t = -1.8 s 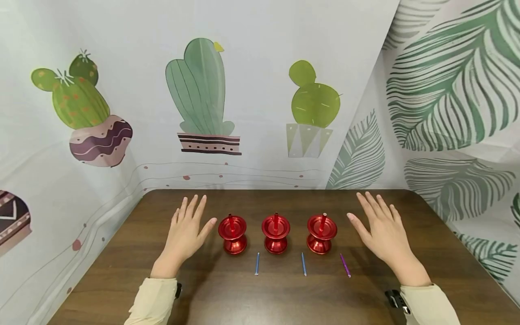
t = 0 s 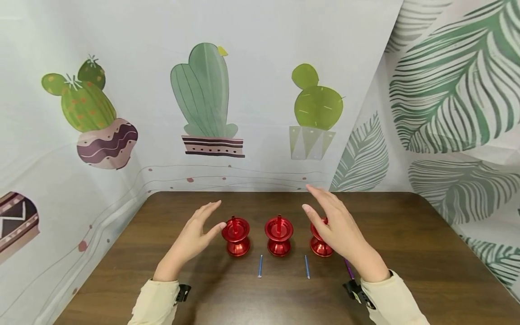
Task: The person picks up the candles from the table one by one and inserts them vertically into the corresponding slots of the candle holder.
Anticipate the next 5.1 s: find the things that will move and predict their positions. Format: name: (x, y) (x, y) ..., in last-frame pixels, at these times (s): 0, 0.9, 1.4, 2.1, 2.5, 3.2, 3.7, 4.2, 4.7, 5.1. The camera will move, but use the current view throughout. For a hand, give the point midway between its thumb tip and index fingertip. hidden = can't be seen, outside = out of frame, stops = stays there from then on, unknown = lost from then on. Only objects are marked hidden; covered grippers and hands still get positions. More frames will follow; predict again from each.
thin blue candle: (261, 265) (261, 265) (261, 265) (261, 265) (261, 265) hidden hidden (247, 270) (243, 259) (237, 249)
left hand: (223, 215) (229, 226) (231, 229) stops
right hand: (307, 199) (267, 219) (256, 232) (253, 249) (255, 259) (257, 270) (257, 269) (258, 269) (252, 263) (246, 254)

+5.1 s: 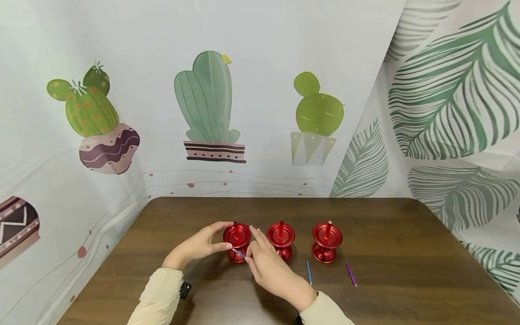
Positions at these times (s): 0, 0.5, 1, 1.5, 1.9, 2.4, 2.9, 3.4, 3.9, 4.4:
thin blue candle: (240, 254) (236, 230) (236, 212) (235, 211) (235, 214) (235, 218) stops
left hand: (233, 236) (233, 236) (233, 236) (233, 236) (234, 236) (233, 236) (233, 236) (232, 232) (229, 220) (244, 219)
right hand: (248, 259) (239, 239) (238, 221) (236, 218) (237, 223) (235, 221) (234, 222) (236, 222) (243, 223) unknown

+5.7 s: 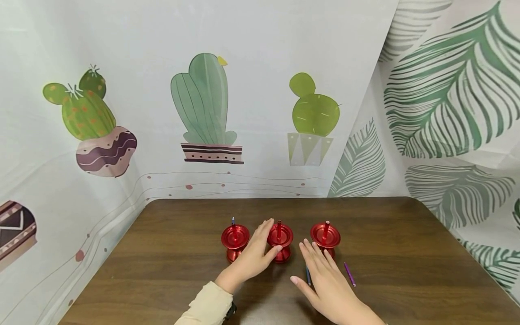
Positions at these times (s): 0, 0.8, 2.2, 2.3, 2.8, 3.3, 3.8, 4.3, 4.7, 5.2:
thin blue candle: (309, 275) (309, 275) (297, 269) (296, 269) (295, 273) (291, 251) (281, 218) (278, 209) stops
right hand: (298, 262) (304, 268) (303, 274) (304, 274) (308, 273) (300, 257) (285, 227) (281, 217) stops

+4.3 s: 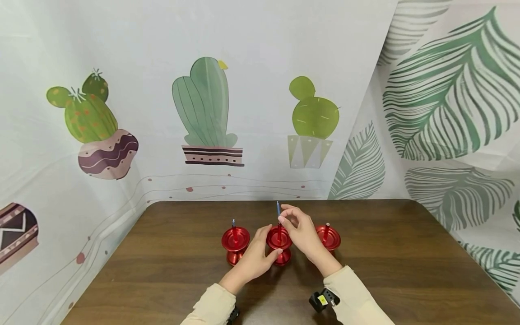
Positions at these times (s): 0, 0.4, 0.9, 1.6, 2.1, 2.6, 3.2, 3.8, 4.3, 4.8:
right hand: (281, 219) (281, 223) (279, 221) (280, 221) (280, 224) (280, 224) (286, 226) (334, 226) (349, 237) (347, 254)

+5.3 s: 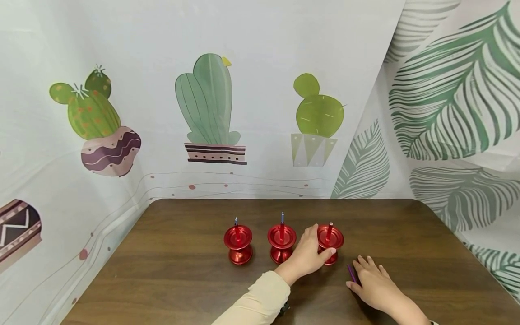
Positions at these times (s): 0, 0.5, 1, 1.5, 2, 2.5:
thin purple candle: (353, 274) (343, 280) (348, 261) (347, 226) (333, 214) (333, 216)
right hand: (351, 276) (351, 282) (356, 267) (348, 227) (335, 215) (333, 217)

